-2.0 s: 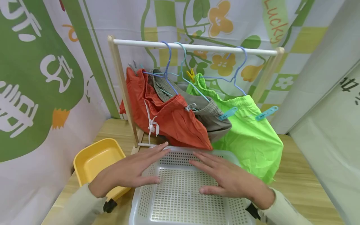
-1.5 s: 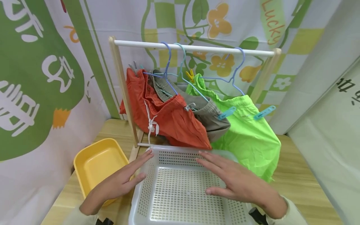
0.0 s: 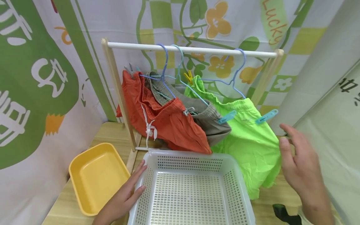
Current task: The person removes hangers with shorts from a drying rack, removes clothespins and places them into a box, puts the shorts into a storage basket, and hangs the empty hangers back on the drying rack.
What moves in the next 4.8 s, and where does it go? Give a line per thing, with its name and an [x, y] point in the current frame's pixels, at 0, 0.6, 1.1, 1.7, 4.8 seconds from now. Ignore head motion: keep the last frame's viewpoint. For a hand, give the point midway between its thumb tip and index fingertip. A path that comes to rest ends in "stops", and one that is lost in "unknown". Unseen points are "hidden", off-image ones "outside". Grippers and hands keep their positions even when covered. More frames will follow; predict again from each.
teal clothespin: [267, 116] [266, 117] [269, 117] [276, 116] hidden
right hand: [283, 130] [269, 132] [271, 132] [282, 131] unknown

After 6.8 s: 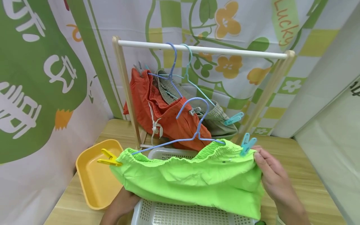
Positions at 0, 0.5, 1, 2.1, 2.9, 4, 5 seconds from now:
neon green shorts: [194, 180] [183, 183] [195, 180] [201, 187] stops
blue wire hanger: [197, 137] [190, 135] [209, 137] [211, 152] [209, 155] [207, 156] [204, 156]
yellow clothespin: [110, 159] [101, 151] [132, 145] [144, 156] [144, 164] [134, 164] [113, 182]
teal clothespin: [247, 144] [239, 145] [259, 148] [256, 162] [255, 163] [253, 163] [251, 162]
right hand: [251, 154] [242, 153] [263, 158] [261, 170] [260, 171] stops

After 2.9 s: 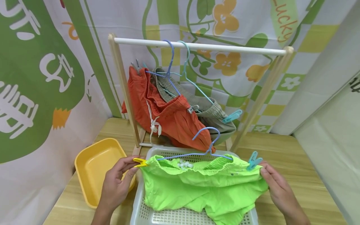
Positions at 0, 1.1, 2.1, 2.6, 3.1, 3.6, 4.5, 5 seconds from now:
neon green shorts: [200, 187] [201, 188] [201, 188] [202, 188] [201, 188] [204, 189] [208, 199] [209, 198]
yellow clothespin: [141, 163] [131, 164] [111, 182] [118, 184] stops
left hand: [142, 162] [130, 163] [119, 181] [120, 181] [141, 177] [193, 187] [256, 165] [253, 167]

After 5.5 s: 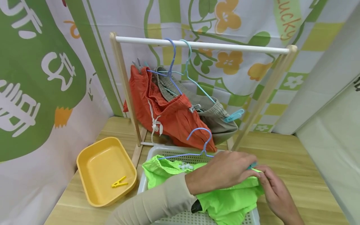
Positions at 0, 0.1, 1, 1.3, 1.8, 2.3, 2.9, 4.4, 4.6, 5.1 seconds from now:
neon green shorts: [211, 198] [211, 198] [211, 196] [210, 198] [216, 194] [203, 188] stops
teal clothespin: [253, 166] [252, 166] [247, 170] [245, 172] [215, 179] [157, 165] [114, 169] hidden hidden hidden
left hand: [255, 172] [255, 170] [253, 170] [250, 174] [218, 179] [160, 166] [120, 169] [150, 162] [155, 162] [160, 166]

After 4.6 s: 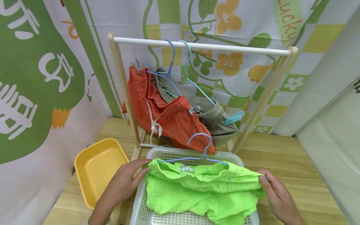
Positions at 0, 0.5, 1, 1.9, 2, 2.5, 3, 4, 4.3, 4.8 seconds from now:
neon green shorts: [202, 191] [202, 194] [203, 195] [202, 197] [200, 195] [197, 191] [196, 190] [196, 197] [196, 194] [196, 192]
blue wire hanger: [204, 158] [203, 163] [204, 164] [199, 163] [197, 162] [181, 153] [179, 152] [198, 162] [194, 157] [187, 154]
left hand: [154, 164] [159, 169] [164, 170] [159, 169] [156, 167] [144, 162] [143, 160] [157, 165] [154, 164] [148, 160]
right hand: [257, 176] [261, 175] [262, 175] [257, 176] [257, 176] [261, 172] [262, 173] [246, 177] [251, 174] [258, 172]

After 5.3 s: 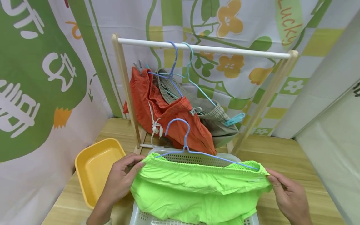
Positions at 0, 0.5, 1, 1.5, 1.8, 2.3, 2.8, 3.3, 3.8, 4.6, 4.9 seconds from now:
neon green shorts: [198, 191] [198, 191] [199, 191] [199, 191] [199, 190] [202, 191] [207, 191] [201, 191] [200, 193] [204, 193] [205, 191]
blue wire hanger: [186, 151] [185, 152] [187, 158] [185, 156] [185, 154] [185, 151] [188, 154] [189, 155] [193, 159] stops
left hand: [149, 161] [148, 162] [149, 164] [147, 164] [148, 164] [153, 166] [159, 170] [157, 166] [159, 167] stops
right hand: [268, 171] [269, 170] [272, 171] [270, 172] [268, 177] [271, 173] [277, 172] [272, 167] [263, 173] [271, 173] [278, 170]

